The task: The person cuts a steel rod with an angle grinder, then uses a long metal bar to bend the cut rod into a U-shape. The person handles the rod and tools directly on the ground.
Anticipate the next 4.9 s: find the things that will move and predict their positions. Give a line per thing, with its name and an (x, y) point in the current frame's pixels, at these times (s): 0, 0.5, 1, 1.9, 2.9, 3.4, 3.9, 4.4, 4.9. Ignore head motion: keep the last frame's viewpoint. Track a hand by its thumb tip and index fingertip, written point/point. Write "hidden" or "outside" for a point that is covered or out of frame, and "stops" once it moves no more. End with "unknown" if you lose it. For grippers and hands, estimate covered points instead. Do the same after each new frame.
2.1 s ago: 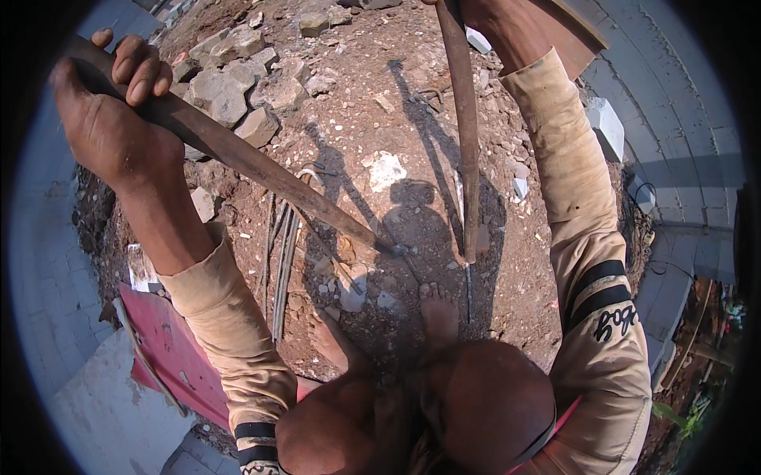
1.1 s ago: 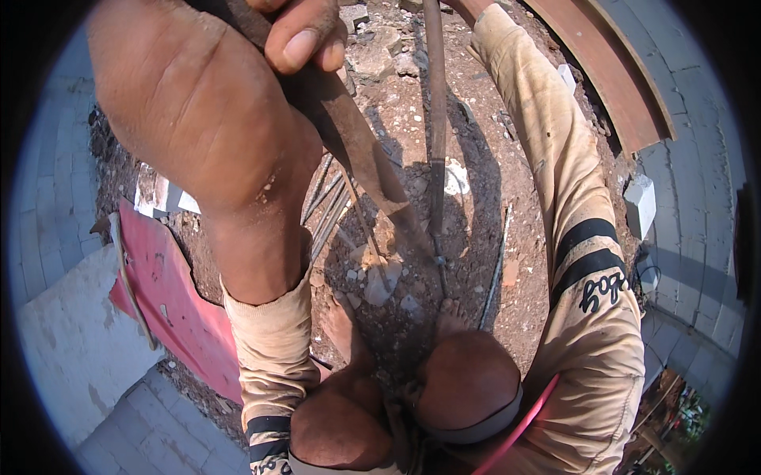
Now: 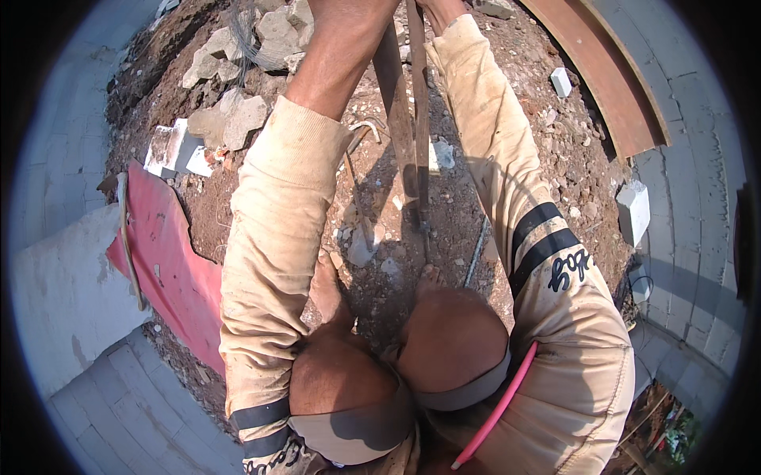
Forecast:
long rusty bending bar with jaw: (396, 107) (425, 137) (415, 122) (423, 149) (332, 197) (388, 144) (410, 133) (411, 129) (414, 126)
long rusty metal pipe: (420, 101) (455, 81) (437, 80) (557, 342) (636, 330) (624, 350) (609, 318) (592, 286) (595, 292)
short grey steel rebar rod: (424, 249) (418, 258) (418, 252) (411, 280) (410, 275) (410, 275) (410, 275) (410, 276) (416, 278)
right hand: outside outside outside (654, 436)/(622, 406) (675, 331)/(653, 312) unknown

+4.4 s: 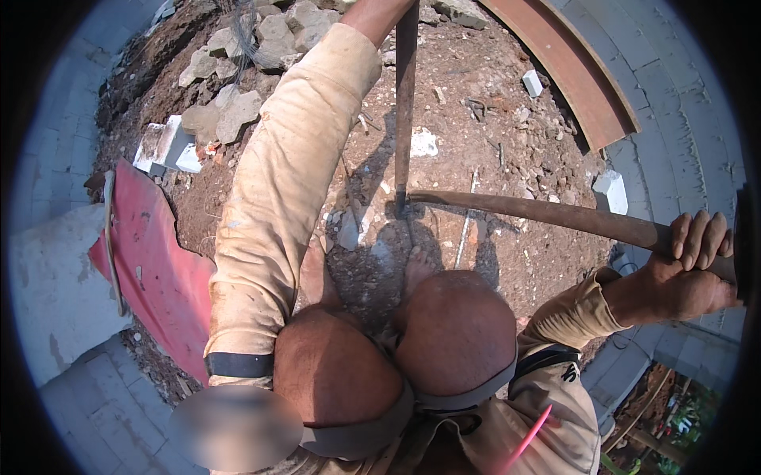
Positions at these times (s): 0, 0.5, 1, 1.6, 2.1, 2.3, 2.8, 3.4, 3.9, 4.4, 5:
long rusty bending bar with jaw: (404, 95) (407, 93) (406, 103) (429, 98) (364, 117) (299, 143) (252, 196) (287, 217) (285, 228) (284, 240) (254, 244)
long rusty metal pipe: (583, 220) (588, 227) (575, 259) (553, 373) (629, 323) (631, 308) (459, 210) (437, 203) stops
short grey steel rebar rod: (408, 226) (414, 227) (415, 230) (429, 243) (411, 233) (411, 233) (411, 233) (368, 154) (381, 152) stops
short grey steel rebar rod: (466, 220) (466, 220) (466, 220) (466, 220) (466, 220) (466, 220) (466, 220) (466, 220) (466, 220) (498, 218) (542, 231)
left hand: outside outside outside outside outside (84, 66)/(146, 60) (50, 257)/(89, 224) unknown

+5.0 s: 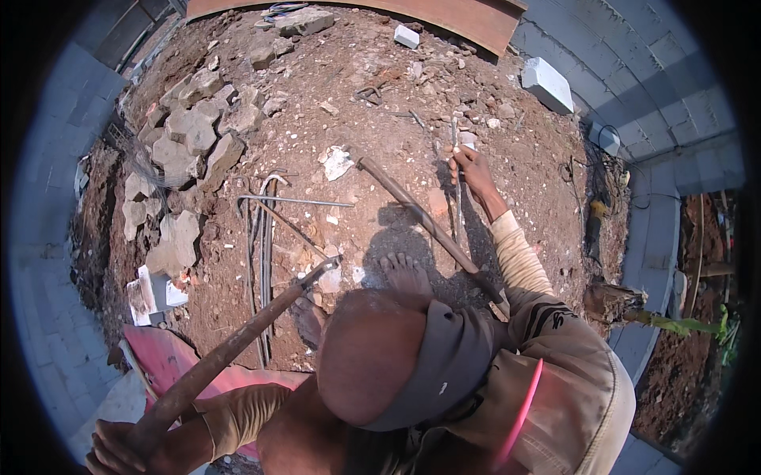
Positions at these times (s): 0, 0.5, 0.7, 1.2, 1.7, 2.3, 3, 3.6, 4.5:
long rusty bending bar with jaw: (232, 347) (232, 341) (233, 338) (219, 283) (217, 221) (232, 187) (276, 162) (246, 165) (160, 143)
long rusty metal pipe: (426, 220) (426, 220) (426, 220) (426, 220) (426, 220) (426, 220) (380, 222) (428, 121) (274, 62)
short grey steel rebar rod: (457, 178) (405, 232) (393, 246) (377, 243) (377, 242) (364, 241) (359, 238) (359, 238) hidden
right hand: (455, 149)/(447, 153) (391, 208)/(392, 216) (381, 220)/(385, 220) (383, 222)/(385, 224) (385, 232)/(386, 227) (389, 236)/(391, 231) (398, 234)/(407, 223) (371, 4)/(374, 20) outside

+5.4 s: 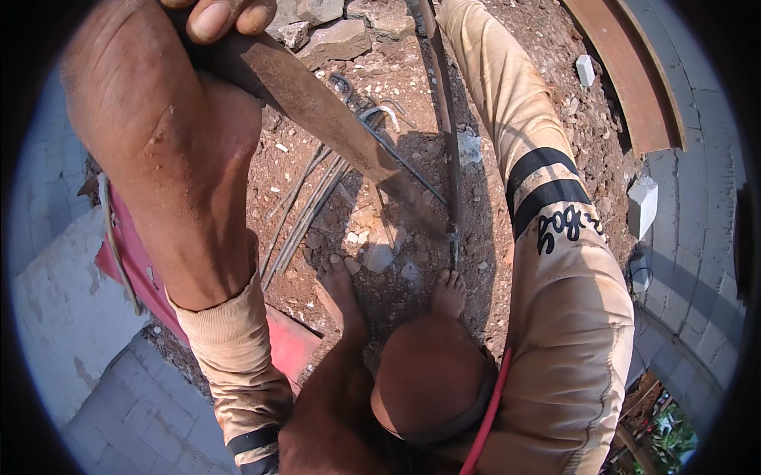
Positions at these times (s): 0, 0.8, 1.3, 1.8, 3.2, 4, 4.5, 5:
long rusty bending bar with jaw: (327, 119) (571, 141) (602, 210) (624, 310) (556, 389) (544, 302) (383, 383) (398, 342)
long rusty metal pipe: (446, 107) (471, 112) hidden hidden (649, 348) outside (623, 438) (621, 369)
short grey steel rebar rod: (453, 249) (459, 250) (449, 245) (459, 253) (466, 262) hidden hidden (454, 253)

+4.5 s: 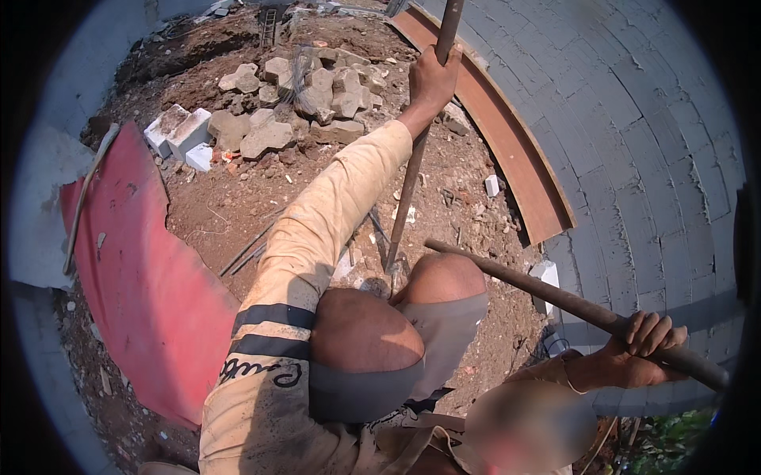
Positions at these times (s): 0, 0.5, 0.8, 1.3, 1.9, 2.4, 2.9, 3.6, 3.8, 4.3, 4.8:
long rusty bending bar with jaw: (416, 154) (413, 175) (416, 179) (346, 181) (289, 185) (312, 210) (282, 184) (259, 163) (277, 160) stops
long rusty metal pipe: (577, 305) (545, 293) (538, 305) (507, 281) (456, 247) (433, 201) stops
short grey steel rebar rod: (378, 226) (378, 226) (378, 226) (378, 226) (378, 226) (378, 226) (378, 226) (381, 188) (391, 197) (391, 210) (397, 214)
short grey steel rebar rod: hidden (392, 281) (392, 281) (392, 281) (392, 281) (382, 277) (351, 176) (383, 195) (394, 200) (391, 213) (394, 218)
rusty brown hooked rebar rod: (357, 215) (357, 215) (357, 215) (357, 215) (357, 215) (357, 215) (357, 215) (375, 187) (387, 189) (388, 201) (404, 201)
bunch of hooked steel rebar rods: (250, 252) (250, 252) (250, 252) (250, 252) (250, 252) (250, 252) (250, 252) (250, 252) (250, 252) (319, 195) (324, 191)
left hand: (461, 51)/(446, 65) (472, 50)/(460, 57) (474, 48)/(463, 60) unknown
right hand: (682, 369)/(661, 351) (676, 353)/(648, 335) (670, 331)/(635, 311) (512, 244)/(501, 248) (401, 289)/(403, 287) (384, 278)/(388, 282) (353, 188)/(363, 182) (372, 205)/(375, 207) (378, 203)/(380, 209) (381, 205)/(380, 213) (423, 200)/(411, 199)

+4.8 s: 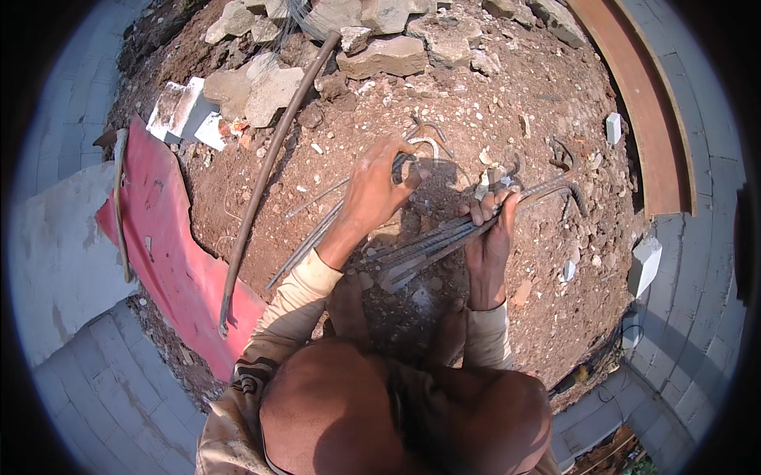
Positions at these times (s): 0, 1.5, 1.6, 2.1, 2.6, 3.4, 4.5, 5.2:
short grey steel rebar rod: (476, 223) (629, 211) (634, 209) (513, 125) (486, 120) (481, 180) (531, 301) hidden
short grey steel rebar rod: (470, 232) (624, 216) (621, 214) (474, 123) (471, 116) (477, 179) (523, 246) (597, 349)
rusty brown hooked rebar rod: (487, 216) (637, 202) (641, 195) (444, 84) (436, 78) (442, 137) (527, 187) outside
bunch of hooked steel rebar rods: (351, 204) (403, 86) (386, 99) (358, 172) (360, 185) (324, 219) (166, 319) hidden
left hand: (422, 181)/(407, 153) (416, 119)/(398, 81) (410, 119)/(396, 92) (397, 141)/(373, 113) (419, 170)/(411, 93) (379, 225)/(364, 177) (144, 219)/(188, 181) unknown
right hand: (522, 198)/(502, 198) (640, 188)/(612, 200) (621, 177)/(597, 192) (418, 162)/(421, 125) (402, 151)/(415, 143) (406, 199)/(414, 192) (468, 214)/(454, 131) unknown

